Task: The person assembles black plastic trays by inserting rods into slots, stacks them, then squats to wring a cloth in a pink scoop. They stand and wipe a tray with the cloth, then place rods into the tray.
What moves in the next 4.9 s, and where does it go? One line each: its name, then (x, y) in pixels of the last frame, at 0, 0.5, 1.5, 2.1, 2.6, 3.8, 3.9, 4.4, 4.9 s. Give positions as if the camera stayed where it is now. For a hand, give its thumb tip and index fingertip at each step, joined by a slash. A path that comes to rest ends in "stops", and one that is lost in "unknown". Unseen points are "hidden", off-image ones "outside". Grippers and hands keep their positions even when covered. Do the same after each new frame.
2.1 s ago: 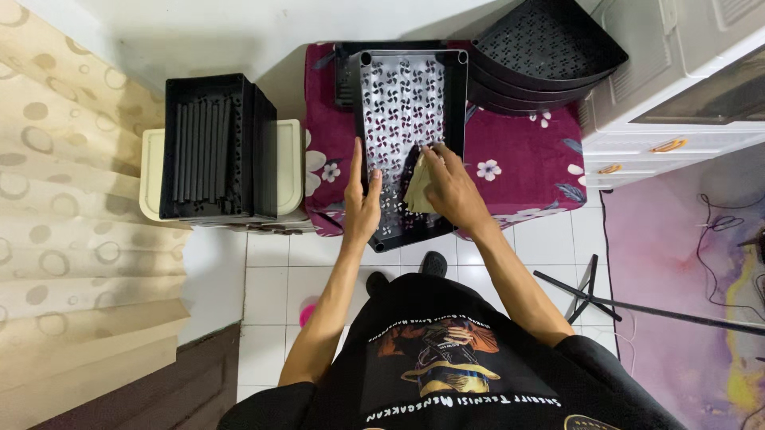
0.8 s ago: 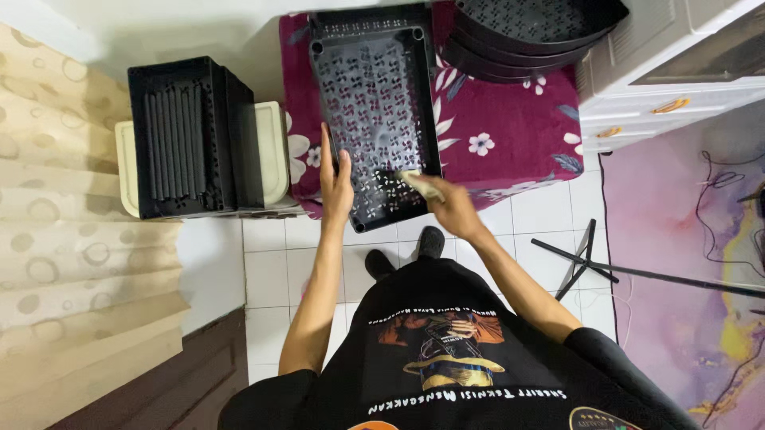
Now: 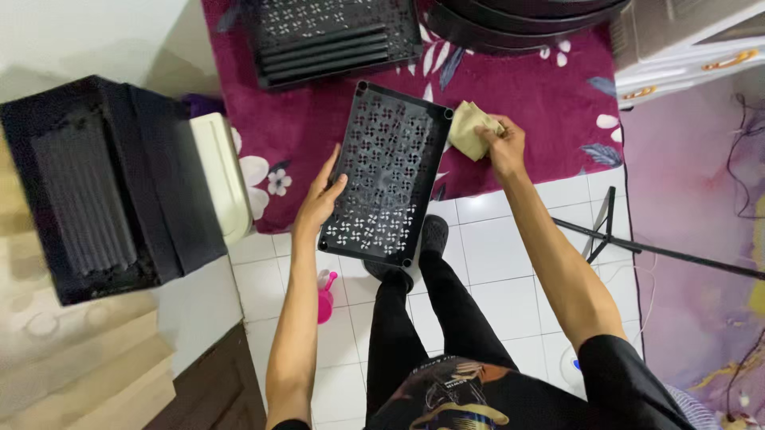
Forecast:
black perforated rectangular tray: (385, 173) (384, 182) (351, 150) stops
black plastic rod: hidden hidden hidden hidden hidden outside outside (322, 137) (273, 142)
left hand: (346, 176)/(338, 149) (348, 178)/(351, 140) (281, 166)/(274, 147) (288, 156)/(274, 140) (277, 91)/(273, 78) (324, 47)/(321, 26) (331, 60)/(328, 41) (350, 170)/(347, 146) (314, 160)/(307, 146)
right hand: (480, 127)/(480, 120) (441, 139)/(445, 120) (429, 138)/(436, 140) (428, 135)/(436, 134) (406, 83)/(407, 73) (389, 68)/(390, 53) (377, 85)/(376, 72) (369, 201)/(366, 192) (411, 196)/(409, 187)

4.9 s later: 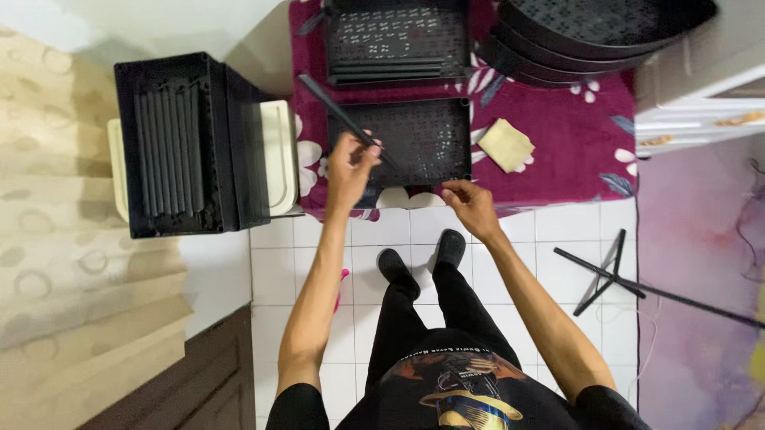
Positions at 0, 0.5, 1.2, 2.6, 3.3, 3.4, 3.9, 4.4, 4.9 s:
black plastic rod: (349, 124) (272, 105) (299, 73) (313, 86) stops
black plastic rod: hidden hidden hidden hidden (400, 71) (404, 65) (430, 42) (474, 71) (484, 65)
left hand: (374, 147)/(369, 135) (311, 116)/(298, 103) (325, 97)/(315, 91) (368, 103)/(360, 101) (400, 76)/(402, 65) (403, 71)/(405, 58) (440, 50)/(437, 41) (479, 79)/(475, 67) (487, 75)/(481, 65)
right hand: (447, 193)/(446, 186) (428, 160)/(429, 152) (389, 107)/(386, 98) (410, 100)/(409, 91) (435, 96)/(439, 76) (436, 98)/(440, 77) (465, 136)/(473, 124) (465, 141)/(471, 134) (466, 142)/(471, 135)

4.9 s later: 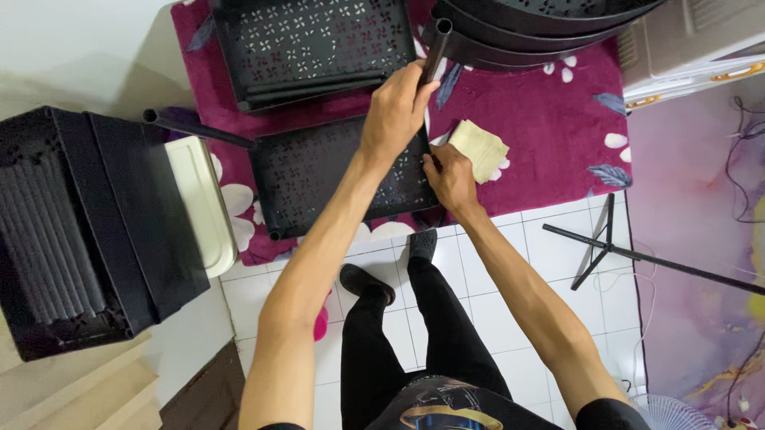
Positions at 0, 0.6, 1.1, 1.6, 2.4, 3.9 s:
black plastic rod: (432, 64) (443, 79) stops
black plastic rod: (316, 82) (316, 82) (324, 84) (324, 56) (226, 237) (261, 240)
left hand: (436, 82)/(425, 70) (354, 100)/(344, 89) (308, 94)/(306, 73) (305, 97)/(295, 78) (250, 245)/(243, 231) (274, 244)/(262, 240)
right hand: (427, 158)/(432, 147) (425, 157)/(431, 151) (425, 156)/(431, 152) (412, 154)/(423, 138) (315, 233)/(317, 227) (315, 237)/(318, 228)

